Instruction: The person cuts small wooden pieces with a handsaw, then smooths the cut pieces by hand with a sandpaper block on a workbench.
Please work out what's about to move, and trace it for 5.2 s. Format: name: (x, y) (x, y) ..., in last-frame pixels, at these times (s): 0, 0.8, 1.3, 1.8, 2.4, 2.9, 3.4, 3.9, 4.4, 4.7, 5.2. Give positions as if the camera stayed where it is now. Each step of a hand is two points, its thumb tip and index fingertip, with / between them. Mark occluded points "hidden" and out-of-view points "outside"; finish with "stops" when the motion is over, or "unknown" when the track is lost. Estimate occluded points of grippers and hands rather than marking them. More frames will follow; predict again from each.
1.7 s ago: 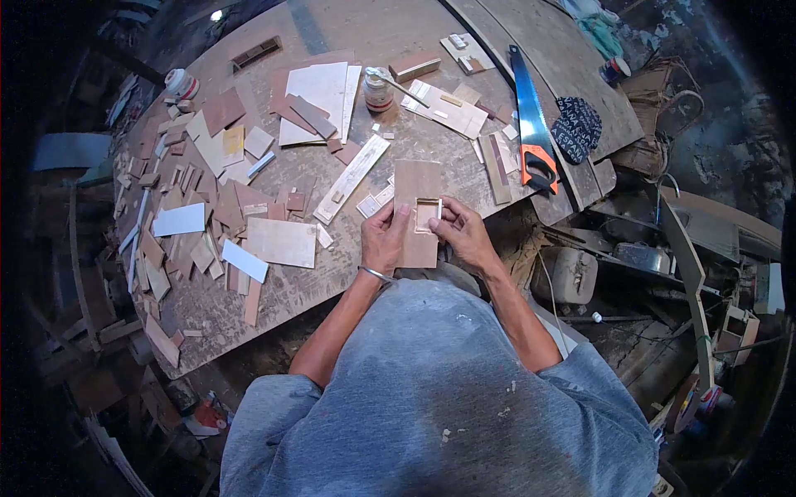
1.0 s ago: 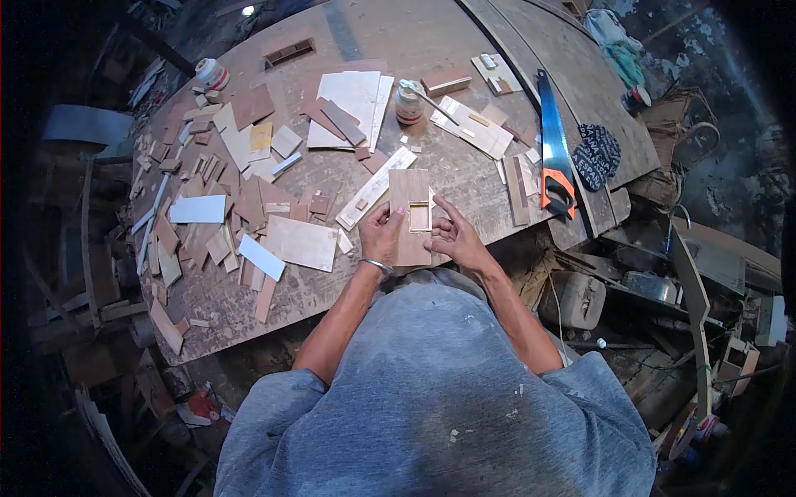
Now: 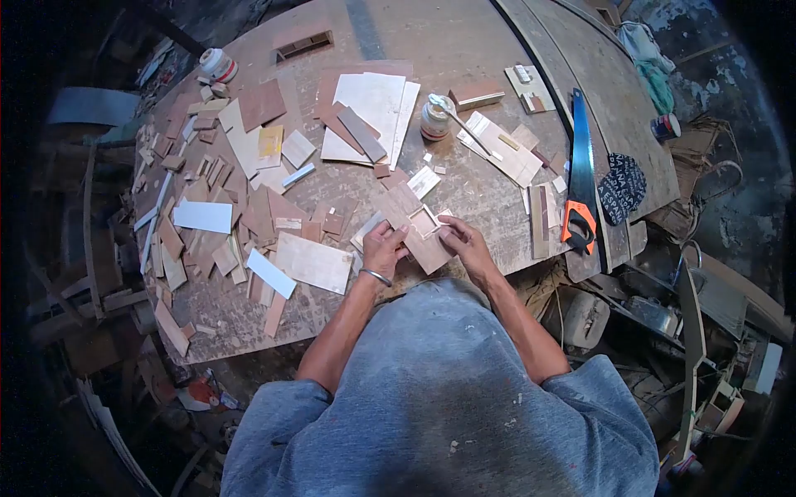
notched plywood panel: (409, 230) (402, 247) (385, 247) (399, 239) (406, 244) (405, 247) (402, 248) (391, 244) (433, 242) (499, 249) (526, 247)
small square wooden frame: (425, 222) (424, 240) (453, 248) (436, 242) (424, 245) (423, 250) (420, 252) (474, 241) (481, 243) stops
left hand: (405, 227)/(405, 220) (393, 239)/(395, 232) (381, 237)/(383, 229) (397, 227)/(403, 223) (403, 230)/(410, 226) (408, 238)/(411, 234) (410, 242)/(411, 234) (383, 235)/(392, 225) (426, 238)/(433, 228) (497, 248)/(504, 236) (530, 248)/(533, 253)
right hand: (441, 235)/(438, 217) (434, 246)/(434, 224) (453, 261)/(464, 239) (438, 260)/(447, 229) (429, 263)/(433, 231) (427, 267)/(434, 233) (423, 269)/(428, 236) (469, 253)/(487, 232) (463, 267)/(464, 252) (500, 284)/(511, 254) (545, 248)/(544, 238)

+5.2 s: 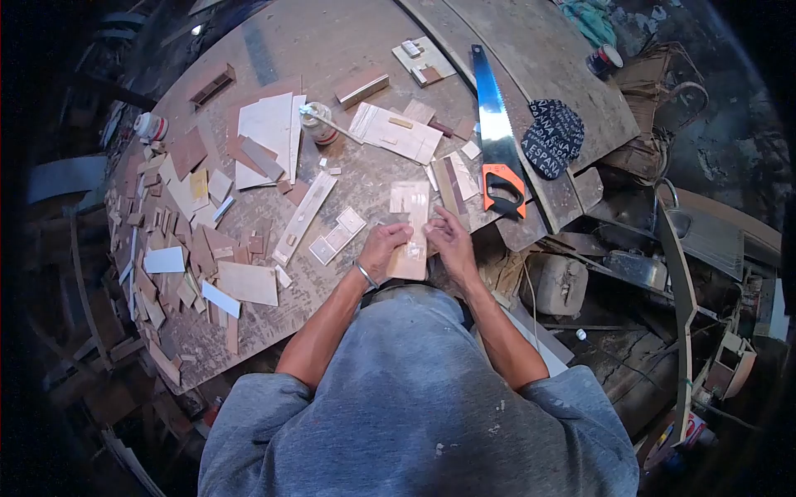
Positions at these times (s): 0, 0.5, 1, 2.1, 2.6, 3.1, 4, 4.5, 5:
notched plywood panel: (412, 229) (409, 229) (396, 190) (394, 182) (394, 182) (394, 182) (394, 182) (402, 187) (421, 205)
long wooden sanding block: (449, 190) (449, 190) (449, 190) (449, 190) (448, 191) (445, 226) (434, 256) (450, 262) (413, 214)
small folded dark red sandpaper: (442, 127) (442, 127) (448, 129) (377, 248) (378, 230) (419, 218) (424, 240) hidden hidden
left hand: (410, 230)/(420, 234) (408, 246)/(406, 248) (390, 204)/(381, 201) (374, 242)/(371, 234) (379, 226)/(378, 228) (416, 215)/(418, 214) (424, 242)/(427, 234) (392, 202)/(383, 191) (387, 210)/(393, 204)
right hand: (427, 225)/(431, 215) (418, 216)/(409, 226) (456, 132)/(460, 130) (459, 132)/(463, 122) (439, 192)/(448, 163) (449, 218)/(439, 207) (423, 267)/(433, 247) (449, 255)/(457, 239) (398, 224)/(412, 207)

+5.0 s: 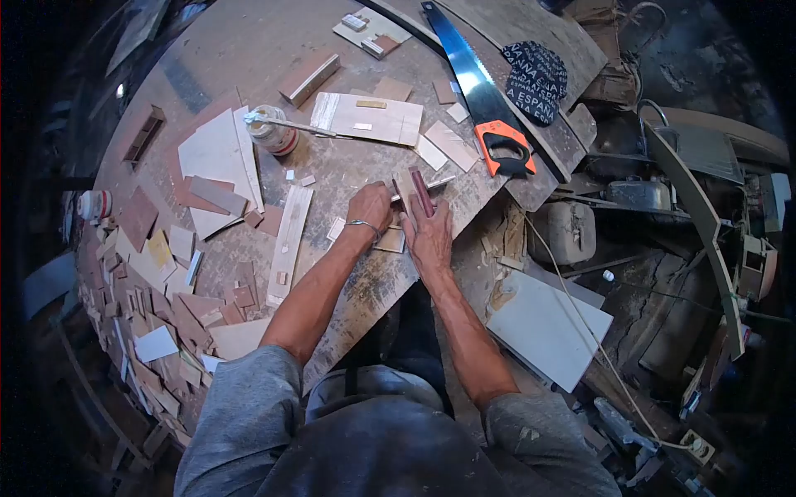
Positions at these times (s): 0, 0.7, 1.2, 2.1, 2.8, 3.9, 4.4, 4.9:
notched plywood panel: (420, 190) (424, 197) (423, 197) (423, 194) (423, 196) (421, 201) (449, 215) (457, 223)
long wooden sanding block: (417, 203) (415, 205) (413, 197) (413, 197) (414, 197) (414, 199) (445, 248) (446, 227)
left hand: (383, 207)/(387, 198) (385, 203)/(388, 198) (385, 204)/(390, 198) (385, 201)/(390, 195) (383, 201)/(388, 195) (385, 203)/(391, 197) (409, 211)/(411, 208) (417, 226)/(421, 216)
right hand: (405, 220)/(416, 195) (402, 225)/(414, 201) (401, 220)/(413, 196) (400, 217)/(414, 196) (399, 210)/(414, 188) (397, 211)/(415, 191) (428, 266)/(452, 245) (431, 242)/(452, 222)

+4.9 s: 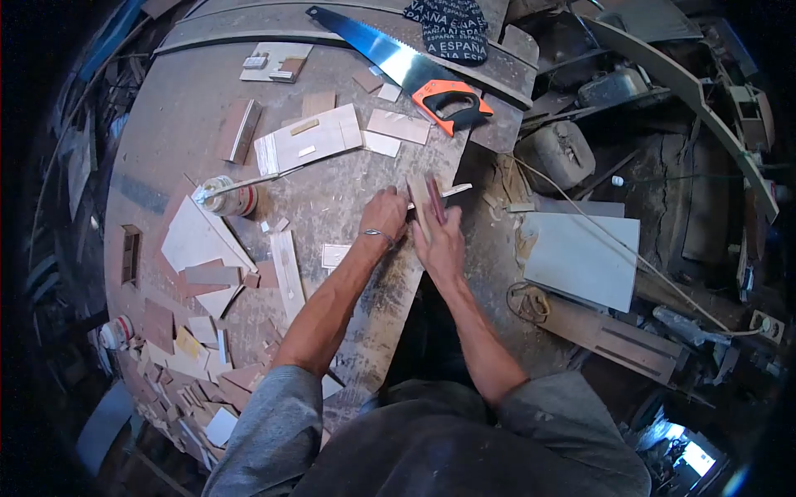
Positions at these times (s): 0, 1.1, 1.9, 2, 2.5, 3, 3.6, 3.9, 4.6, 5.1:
long wooden sanding block: (427, 206) (481, 217) (462, 221) (465, 221) (462, 221) (468, 223) (467, 221) (479, 224) (459, 208) (462, 220)
left hand: (399, 218)/(398, 208) (439, 228)/(456, 160) (425, 220)/(457, 175) (424, 220)/(457, 175) (429, 215)/(458, 175) (424, 216)/(457, 176) (426, 211)/(456, 177) (425, 210)/(456, 178) (429, 204)/(458, 180) (431, 200)/(456, 182)
right hand: (416, 229)/(427, 201) (482, 188)/(466, 199) (464, 192)/(457, 203) (465, 192)/(456, 203) (466, 191)/(455, 203) (467, 192)/(456, 207) (474, 193)/(467, 207) (476, 194)/(474, 204) (465, 190)/(457, 198) (461, 187)/(455, 195)

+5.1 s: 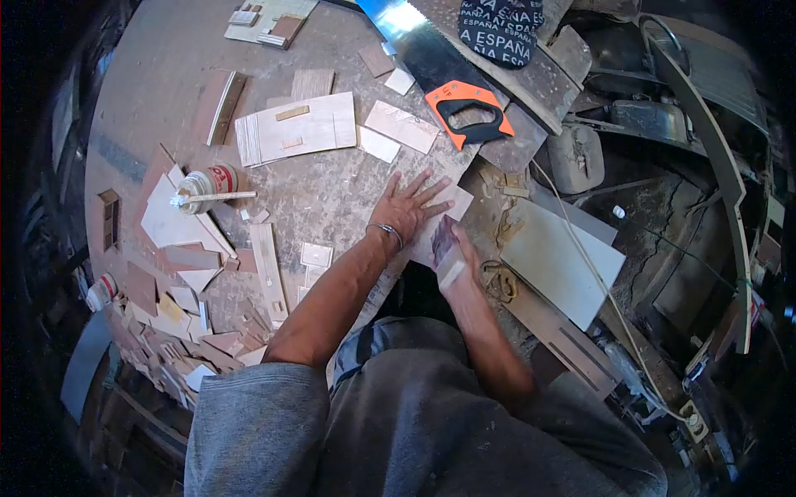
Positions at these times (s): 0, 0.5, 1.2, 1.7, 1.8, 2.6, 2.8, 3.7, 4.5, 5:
long wooden sanding block: (446, 251) (447, 243) (446, 245) (446, 248) (447, 240) (448, 245) (452, 240) (448, 245) (449, 244) (493, 280)
left hand: (420, 219)/(451, 204) (418, 225)/(453, 204) (419, 215)/(454, 199) (419, 222)/(452, 204) (420, 224)/(452, 205) (416, 218)/(452, 204) (413, 222)/(451, 203) (417, 221)/(451, 203) (408, 239)/(452, 204) (408, 245)/(453, 202)
right hand: (454, 216)/(446, 220) (455, 219)/(444, 220) (455, 214)/(445, 217) (453, 221)/(443, 221) (453, 215)/(444, 215) (455, 218)/(445, 222) (456, 219)/(444, 219) (455, 219)/(444, 224) (453, 214)/(440, 217) (495, 246)/(471, 243)

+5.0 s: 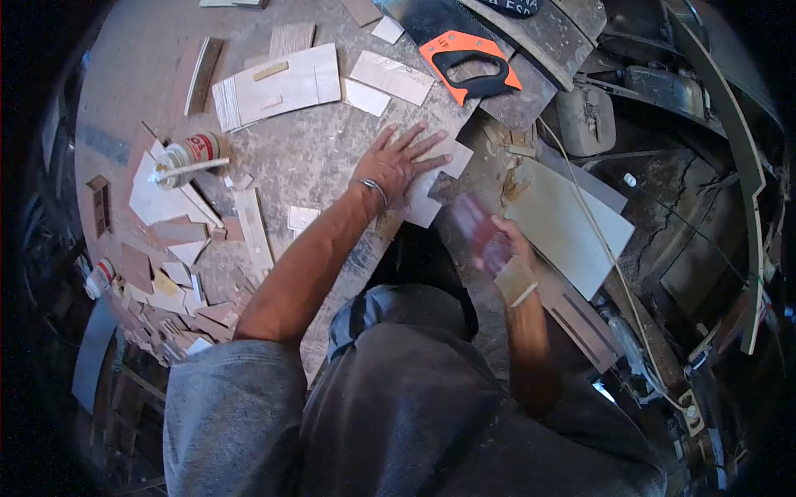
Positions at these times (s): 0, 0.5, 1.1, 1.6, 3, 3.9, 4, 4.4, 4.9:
notched plywood panel: (432, 175) (426, 179) (424, 180) (431, 177) (441, 176) (346, 292) (340, 296) (353, 273) (349, 243)
long wooden sanding block: (493, 247) (455, 217) (452, 214) (475, 225) (536, 251) (364, 167) stops
left hand: (401, 205)/(450, 158) (403, 189)/(450, 159) (403, 194)/(450, 158) (400, 194)/(452, 153) (440, 188)/(446, 153) (338, 314)/(326, 275) (320, 330)/(329, 292) (332, 276)/(336, 255) (325, 243)/(339, 236)
right hand: (496, 209)/(470, 204) (433, 202)/(437, 213) (428, 190)/(436, 202) (487, 207)/(470, 198) (557, 242)/(544, 222) (358, 273)/(348, 244) (364, 274)/(357, 247) (366, 274)/(348, 234) (384, 259)/(349, 199)

